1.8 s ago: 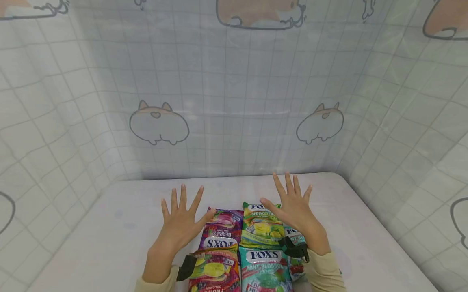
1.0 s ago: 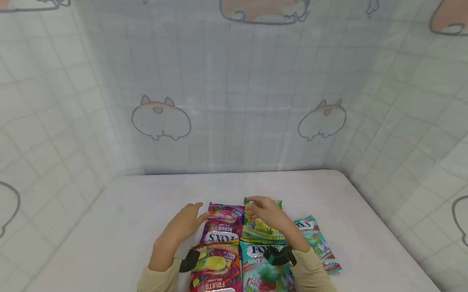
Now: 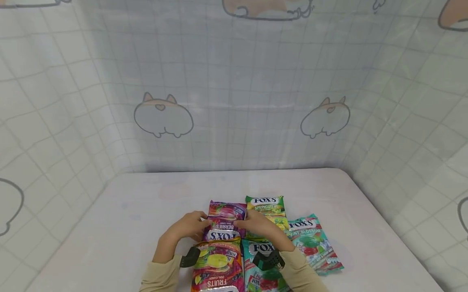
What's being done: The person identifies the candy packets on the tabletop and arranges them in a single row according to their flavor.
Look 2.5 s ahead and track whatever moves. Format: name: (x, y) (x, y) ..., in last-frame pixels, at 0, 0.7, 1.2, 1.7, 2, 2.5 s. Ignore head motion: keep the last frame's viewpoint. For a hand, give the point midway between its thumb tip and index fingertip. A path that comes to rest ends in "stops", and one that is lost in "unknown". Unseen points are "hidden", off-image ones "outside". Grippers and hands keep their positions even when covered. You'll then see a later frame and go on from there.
purple Fox's Berries candy packet: (225, 221) (225, 214) (227, 210) (228, 211) (227, 213) (213, 217)
left hand: (203, 224) (203, 213) (207, 208) (207, 207) (206, 209) (192, 219)
right hand: (228, 225) (234, 206) (237, 200) (236, 203) (235, 206) (221, 213)

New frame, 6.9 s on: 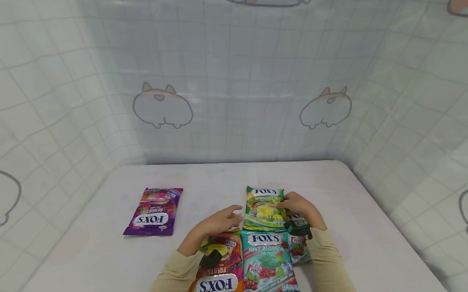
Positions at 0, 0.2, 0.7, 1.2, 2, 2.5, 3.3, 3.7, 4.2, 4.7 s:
green-yellow Fox's Spring Tea candy packet: (265, 208) (265, 208) (263, 209) (260, 210) (249, 205) (243, 203) (242, 202) (242, 203) stops

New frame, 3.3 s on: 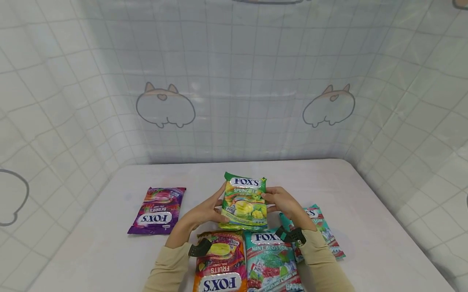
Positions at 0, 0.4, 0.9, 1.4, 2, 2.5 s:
green-yellow Fox's Spring Tea candy packet: (245, 200) (244, 201) (243, 201) (242, 203) (237, 204) (213, 204)
left hand: (222, 201) (222, 202) (219, 199) (217, 198) (213, 199) (190, 206)
right hand: (254, 193) (253, 194) (251, 196) (251, 196) (246, 198) (228, 205)

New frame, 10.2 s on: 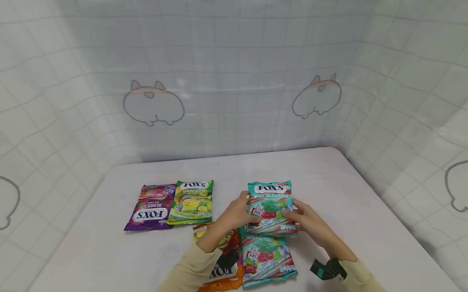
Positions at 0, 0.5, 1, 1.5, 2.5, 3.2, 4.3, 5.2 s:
teal Fox's Mint Blossom candy packet: (271, 208) (257, 207) (245, 205) (241, 203) (237, 205) (228, 198) stops
left hand: (250, 206) (235, 205) (224, 200) (220, 199) (216, 199) (207, 194) (212, 197) (213, 196)
right hand: (277, 205) (263, 201) (250, 198) (246, 196) (241, 201) (235, 193) (233, 197) (233, 196)

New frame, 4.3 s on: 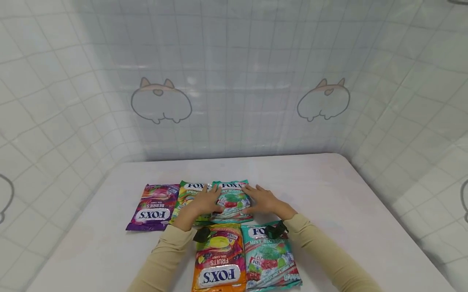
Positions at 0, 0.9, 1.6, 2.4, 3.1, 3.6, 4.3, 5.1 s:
teal Fox's Mint Blossom candy packet: (270, 255) (270, 255) (270, 255) (270, 255) (270, 255) (270, 251) (272, 244) (269, 239)
left hand: (215, 199) (216, 199) (225, 210) (240, 246) (241, 250) (244, 253) (247, 243) (244, 234)
right hand: (236, 201) (236, 200) (246, 209) (282, 235) (279, 245) (278, 243) (276, 239) (274, 240)

